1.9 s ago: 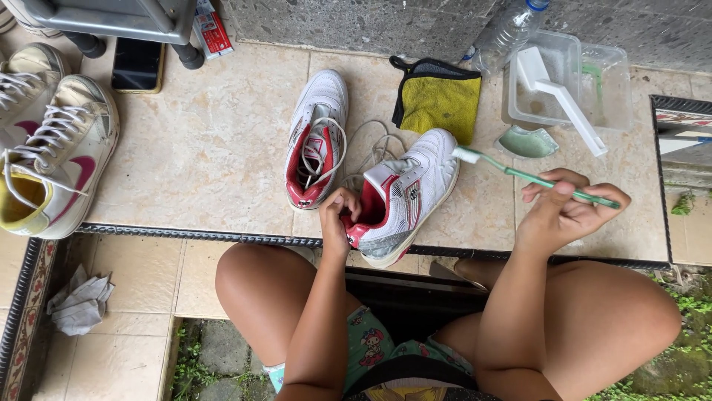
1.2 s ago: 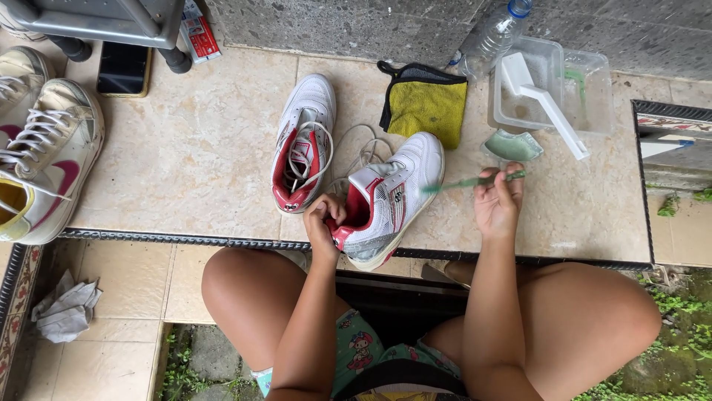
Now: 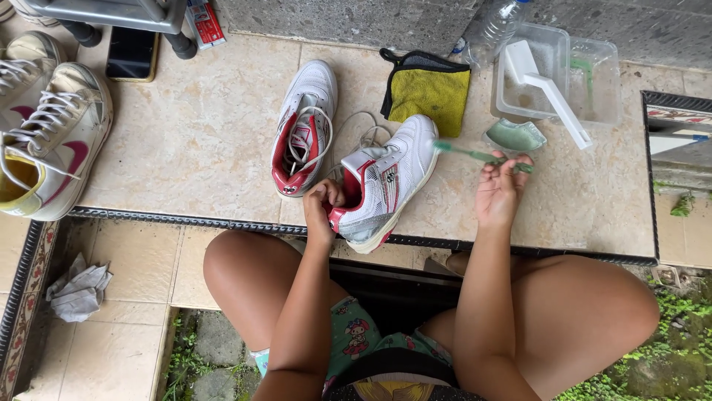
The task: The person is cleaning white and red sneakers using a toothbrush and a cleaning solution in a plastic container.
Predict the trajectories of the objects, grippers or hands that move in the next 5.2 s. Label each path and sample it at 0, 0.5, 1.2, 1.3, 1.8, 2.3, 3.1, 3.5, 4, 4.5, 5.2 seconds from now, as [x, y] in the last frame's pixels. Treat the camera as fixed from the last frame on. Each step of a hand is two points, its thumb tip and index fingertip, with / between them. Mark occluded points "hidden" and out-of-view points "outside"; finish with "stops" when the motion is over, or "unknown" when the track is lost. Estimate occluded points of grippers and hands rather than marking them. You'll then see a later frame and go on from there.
green toothbrush: [482, 157] [455, 179] [456, 175] [438, 194] [430, 203] [440, 210] [436, 210] [425, 210] [429, 201] [412, 227] [422, 227]
left hand: [326, 186]/[332, 204] [326, 185]/[333, 203] [331, 190]/[334, 205] [335, 193]/[339, 207] [331, 192]/[335, 205] [334, 193]/[340, 205] [332, 195]/[340, 207] [331, 196]/[339, 209] [330, 194]/[338, 209] [328, 194]/[337, 209] [340, 196]/[343, 206]
right hand: [516, 159]/[522, 158] [485, 165]/[493, 163] [485, 182]/[492, 188] [467, 191]/[475, 196] [453, 202]/[461, 195] [462, 211]/[457, 211] [460, 210]/[453, 213] [446, 215]/[442, 222] [453, 208]/[448, 217] [432, 225]/[433, 231] [452, 216]/[464, 208]

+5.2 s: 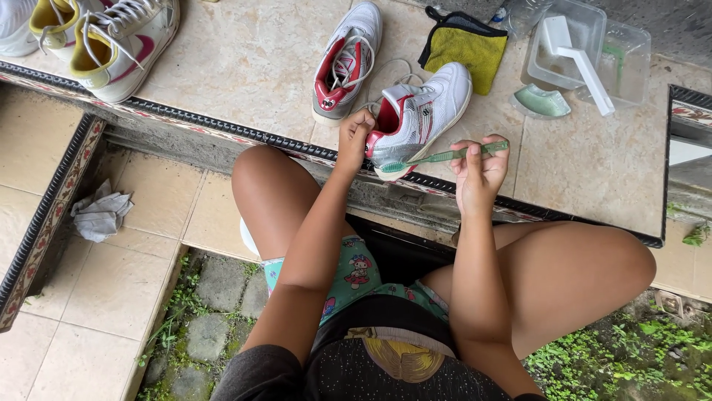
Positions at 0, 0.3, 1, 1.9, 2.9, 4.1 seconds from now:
green toothbrush: [444, 156] [439, 159] [481, 146] [446, 156] [451, 157] [461, 158]
right hand: [475, 146]/[487, 141] [466, 146]/[480, 144] [516, 142]/[523, 142] [479, 148]/[488, 149] [475, 151]/[487, 153] [487, 150]/[497, 154]

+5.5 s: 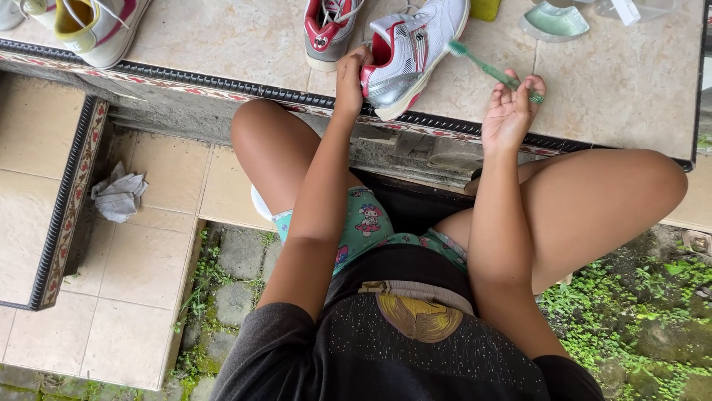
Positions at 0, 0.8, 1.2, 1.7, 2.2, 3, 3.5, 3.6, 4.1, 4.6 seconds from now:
green toothbrush: [494, 72] [491, 76] [483, 85] [477, 87] [475, 84] [454, 93] [464, 93] [450, 100] [464, 87] [447, 92]
white and red sneaker without laces: [415, 52] [416, 50] [415, 52] [413, 59] [401, 73] [400, 77] stops
right hand: [526, 80]/[530, 82] [523, 81]/[544, 61] [517, 82]/[533, 61] [510, 85]/[520, 65] [511, 84]/[516, 71] [485, 88]/[488, 80] [495, 85]/[500, 85] [479, 89]/[484, 88] [499, 87]/[500, 87] [483, 90]/[487, 90]

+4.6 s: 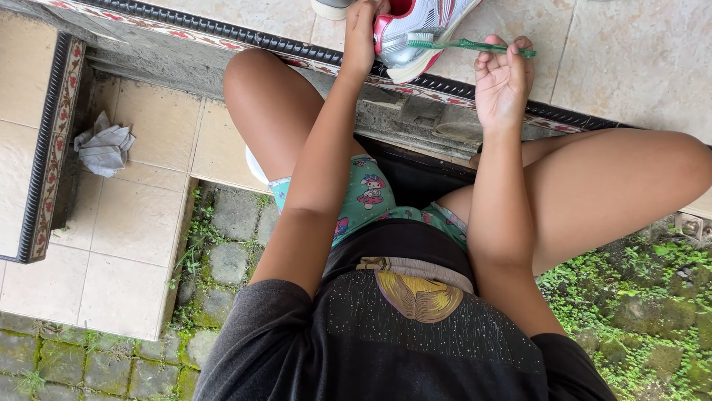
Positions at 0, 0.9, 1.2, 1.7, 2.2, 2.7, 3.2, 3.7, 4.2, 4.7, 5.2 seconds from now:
green toothbrush: [472, 46] [489, 40] [491, 36] outside outside outside outside outside outside outside outside
white and red sneaker without laces: [421, 27] [421, 29] [424, 27] outside outside outside outside outside outside outside outside
left hand: [376, 5]/[371, 24] outside/[373, 23] outside/[376, 24] outside/[395, 27] [391, 1]/[398, 14] outside/[397, 22] outside/[397, 21] outside/[409, 8] outside/[420, 2] outside outside
right hand: [513, 45]/[517, 45] [533, 41]/[536, 42] [535, 37]/[541, 38] [691, 28]/[690, 42] outside outside outside outside outside outside outside

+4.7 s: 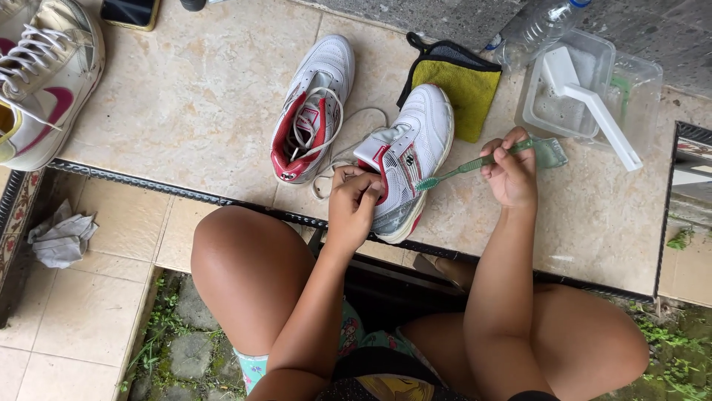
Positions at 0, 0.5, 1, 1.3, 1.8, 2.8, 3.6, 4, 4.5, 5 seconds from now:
green toothbrush: [475, 165] [501, 149] [499, 132] [492, 152] [503, 149] [532, 161] [512, 159] [508, 158] [496, 151] [556, 152]
white and red sneaker without laces: [408, 162] [426, 171] [418, 168] [417, 170] [413, 166] [386, 196] [428, 186] [425, 179] stops
left hand: [376, 184]/[382, 197] [392, 191]/[417, 197] [363, 175]/[388, 188] [366, 177]/[391, 188] [381, 149]/[378, 166] [442, 176]/[427, 179] [454, 147]/[451, 151] [443, 158]/[416, 179] [431, 149]/[420, 175] [438, 149]/[415, 171]
right hand: [497, 147]/[509, 148] [531, 136]/[542, 141] [530, 130]/[541, 137] [516, 138]/[528, 141] [536, 137]/[542, 140] [562, 146]/[563, 147] [548, 141]/[549, 138] [542, 139]/[544, 137] [533, 132]/[538, 125] [589, 154]/[613, 160]

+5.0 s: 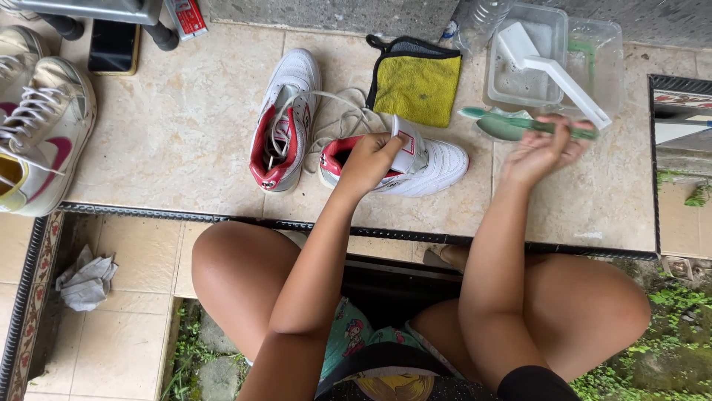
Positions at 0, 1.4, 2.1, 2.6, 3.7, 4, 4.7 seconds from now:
green toothbrush: [527, 124] [477, 141] [480, 141] [469, 138] [463, 142] stops
left hand: [405, 137]/[386, 160] [395, 152]/[396, 142] [393, 152]/[397, 142] [391, 151]/[396, 141] [391, 151]/[395, 141] [391, 151]/[396, 142] [389, 144]/[394, 140]
right hand: [559, 120]/[582, 121] [518, 121]/[521, 126] [522, 122]/[527, 128] [508, 120]/[514, 126] [497, 125]/[505, 125] [490, 124]/[501, 124] [491, 121]/[502, 124]

